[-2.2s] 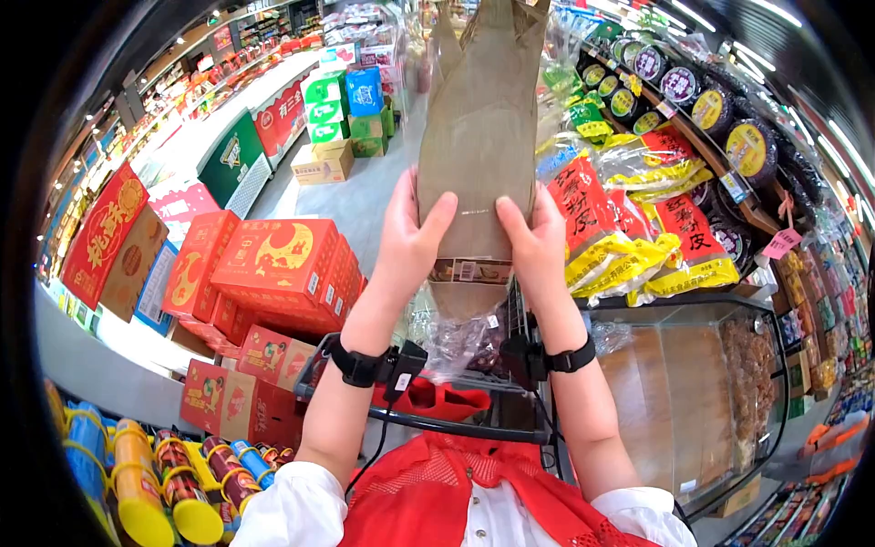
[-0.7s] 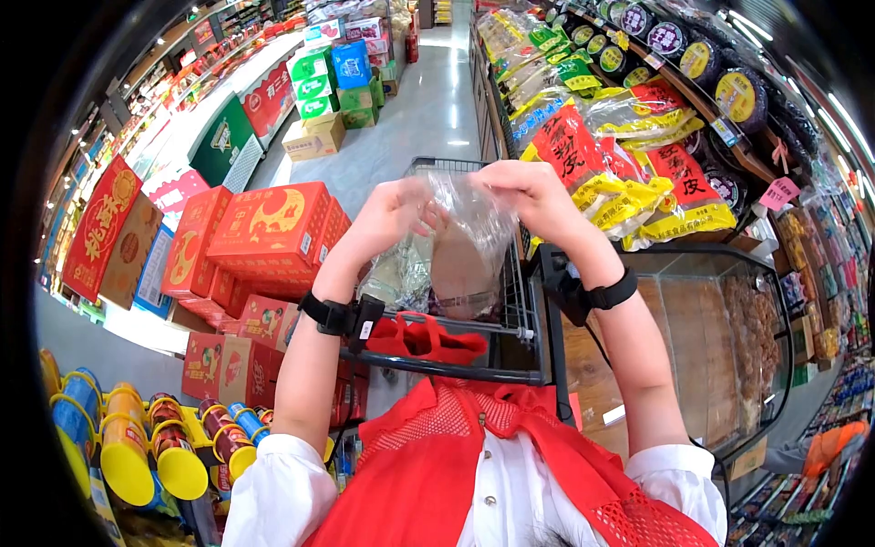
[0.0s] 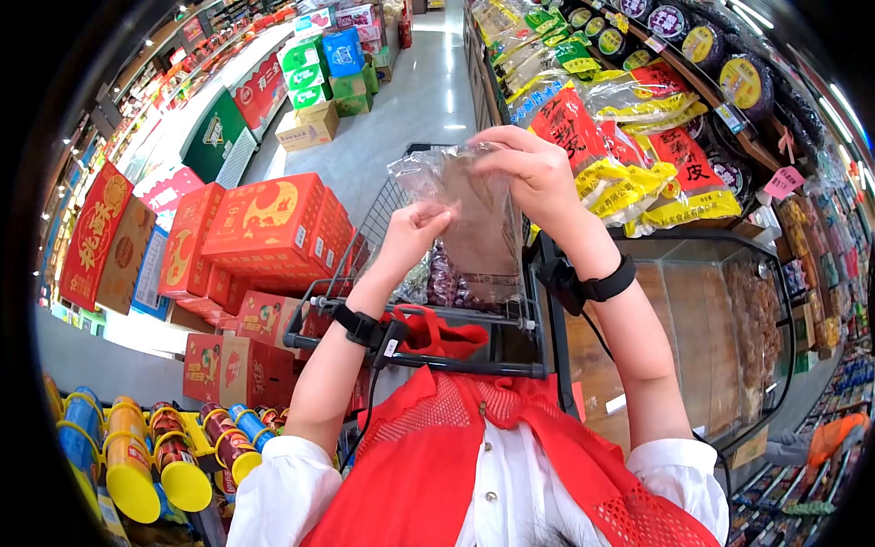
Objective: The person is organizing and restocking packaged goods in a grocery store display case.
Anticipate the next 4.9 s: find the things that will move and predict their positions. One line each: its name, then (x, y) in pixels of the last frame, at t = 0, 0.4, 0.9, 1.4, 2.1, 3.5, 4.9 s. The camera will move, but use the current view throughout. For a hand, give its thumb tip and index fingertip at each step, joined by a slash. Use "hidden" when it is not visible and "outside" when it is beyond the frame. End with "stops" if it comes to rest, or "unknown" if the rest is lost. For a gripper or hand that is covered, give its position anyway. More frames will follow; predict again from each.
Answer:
bagged bamboo leaves with green label: (479, 226) (531, 225) (633, 302) (603, 297) (621, 359) (586, 355) (582, 376)
black wire shopping cart: (431, 267) (431, 267) (431, 267) (431, 267) (431, 267) (496, 263) (455, 384)
left hand: (447, 211)/(441, 190) (500, 218)/(504, 198) (585, 278)/(608, 300) (604, 348)/(602, 327) (615, 370)/(609, 355) (542, 370)/(531, 356) (420, 521)/(418, 506)
right hand: (509, 154)/(485, 154) (546, 228)/(548, 170) (647, 317)/(643, 304) (620, 363)/(619, 350) (628, 382)/(627, 380) (596, 379)/(592, 371) (569, 465)/(565, 446)

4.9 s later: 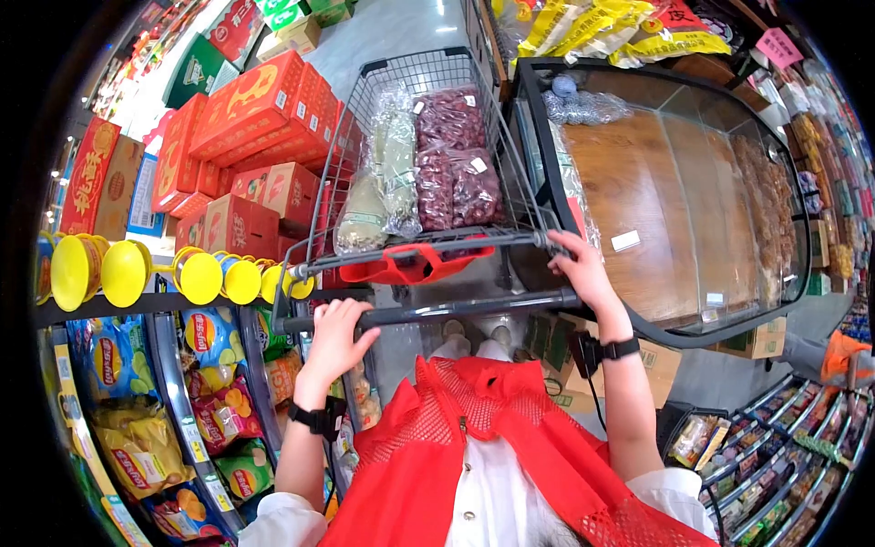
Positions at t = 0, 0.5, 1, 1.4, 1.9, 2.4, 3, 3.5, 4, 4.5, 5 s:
bagged bamboo leaves with green label: (395, 161) (395, 161) (420, 182) (378, 154) outside outside (560, 270) outside (565, 521) (692, 506) (619, 465)
black wire shopping cart: (421, 185) (446, 229) (455, 240) (509, 287) stops
left hand: (374, 330)/(369, 306) (406, 215)/(403, 216) (418, 237)/(410, 232) (400, 235)/(403, 210) (396, 395)/(366, 335) (416, 476)/(356, 355) (388, 395)/(382, 369) (479, 467)/(479, 421) (482, 445)/(481, 401) (580, 464)/(584, 423) (521, 448)/(496, 425)
right hand: (559, 258)/(549, 233) (568, 350)/(562, 326) (576, 370)/(569, 345) (588, 350)/(593, 320) (377, 388)/(361, 322) outside/(331, 415) (829, 178)/(818, 135) (469, 497)/(465, 493) (500, 446)/(520, 433) (601, 457)/(613, 433) (714, 452)/(709, 442)

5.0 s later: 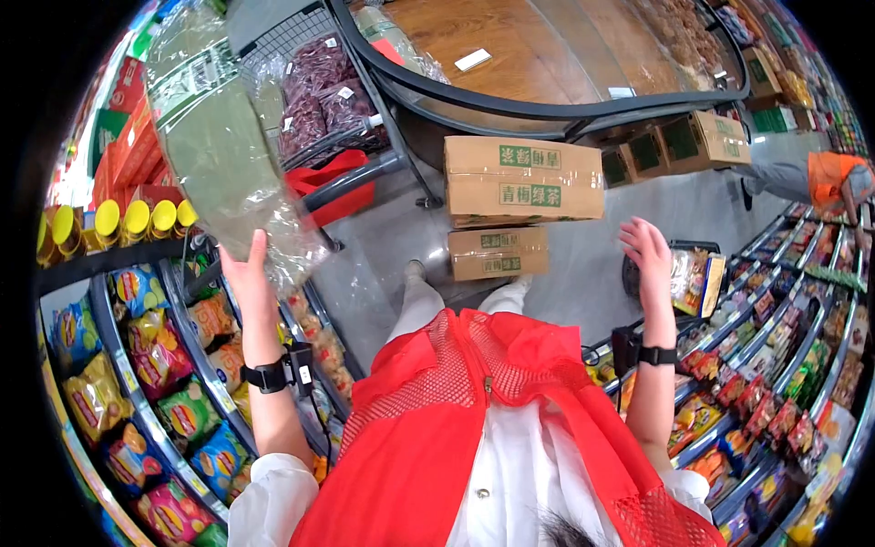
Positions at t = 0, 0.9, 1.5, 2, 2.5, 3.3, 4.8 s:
bagged bamboo leaves with green label: (219, 137) (245, 144) (254, 130) outside (211, 38) (275, 17) (415, 27)
left hand: (258, 226)/(238, 213) (251, 218)/(240, 199) (256, 206)/(247, 187) (316, 95)/(322, 86) (244, 86)/(246, 80) (278, 44)/(280, 41) (274, 66)/(267, 65)
right hand: (643, 223)/(633, 216) (498, 291)/(494, 284) (543, 262)/(537, 255) (366, 73)/(366, 49) (248, 75)/(255, 34) (310, 43)/(339, 10) (404, 45)/(405, 31)

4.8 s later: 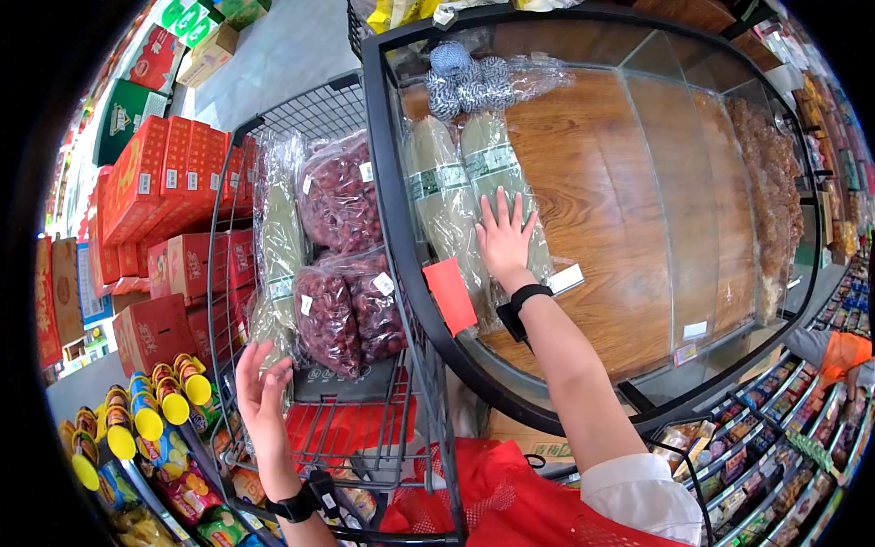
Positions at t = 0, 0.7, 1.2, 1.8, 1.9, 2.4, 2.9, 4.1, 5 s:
bagged bamboo leaves with green label: (503, 198) (502, 214) (496, 221) (498, 242) stops
bagged bamboo leaves with green label: (280, 232) (280, 232) (281, 257) (262, 333) (274, 317) (489, 411) (485, 393) (287, 511) (243, 431)
left hand: (268, 368)/(254, 338) (308, 329)/(302, 315) (284, 320)/(277, 316) (247, 445)/(246, 424) (274, 474)/(267, 452) (478, 538)/(491, 511) (493, 487)/(512, 463) unknown
right hand: (479, 225)/(485, 195) (504, 259)/(507, 228) (502, 268)/(503, 237) (461, 354)/(466, 315) (419, 445)/(411, 394) (502, 517)/(511, 494) (505, 544)/(496, 526) unknown

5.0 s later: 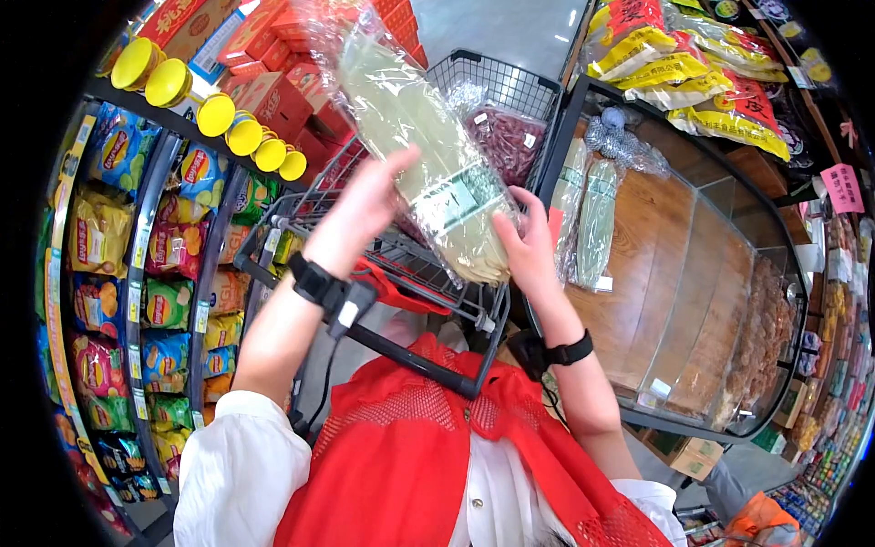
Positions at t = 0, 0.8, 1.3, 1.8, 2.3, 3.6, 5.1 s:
bagged bamboo leaves with green label: (421, 153) (443, 192) (454, 203) (521, 180) (441, 147) (447, 245) (520, 233)
left hand: (413, 144)/(424, 140) (393, 144)/(395, 213) (451, 178)/(437, 110) (489, 178)/(488, 172) (344, 102)/(353, 94) (460, 257)/(463, 253) (376, 290)/(391, 277)
right hand: (495, 213)/(509, 195) (510, 191)/(501, 184) (525, 71)/(518, 85) (623, 121)/(608, 105) (557, 242)/(564, 220) (476, 299)/(486, 306) (644, 186)/(655, 165)

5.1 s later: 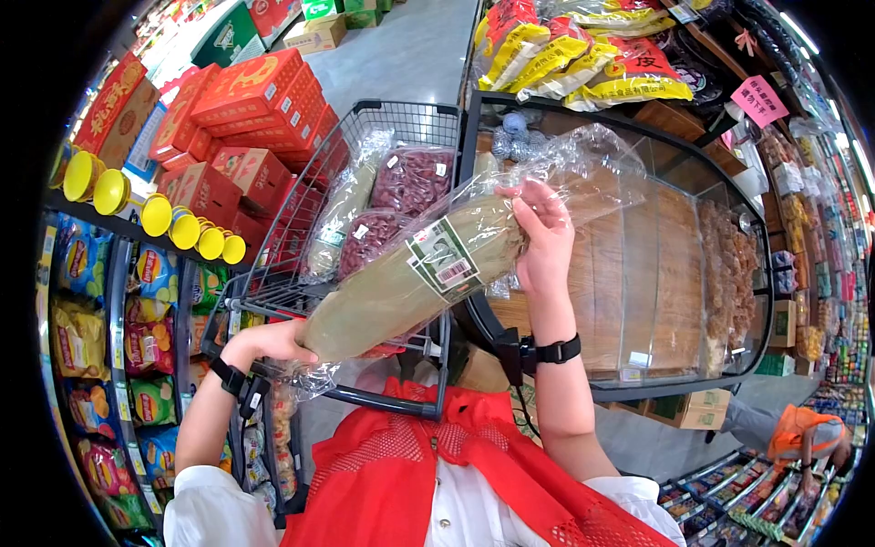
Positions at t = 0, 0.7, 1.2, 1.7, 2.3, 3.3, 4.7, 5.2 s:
bagged bamboo leaves with green label: (417, 278) (437, 295) (432, 265) (389, 306) (364, 315) (431, 279) (406, 232) (501, 236)
left hand: (317, 357)/(328, 342) (275, 303)/(286, 293) (240, 216)/(225, 182) (396, 310)/(404, 277) (368, 313)/(375, 285) (434, 240)/(413, 197) (320, 188)/(343, 180) (449, 175)/(468, 180)
right hand: (516, 199)/(523, 175) (609, 283)/(612, 269) (584, 269)/(592, 256) (422, 275)/(439, 243) (521, 242)/(514, 241) (436, 281)/(452, 249) (514, 264)/(497, 245) (558, 291)/(557, 274)

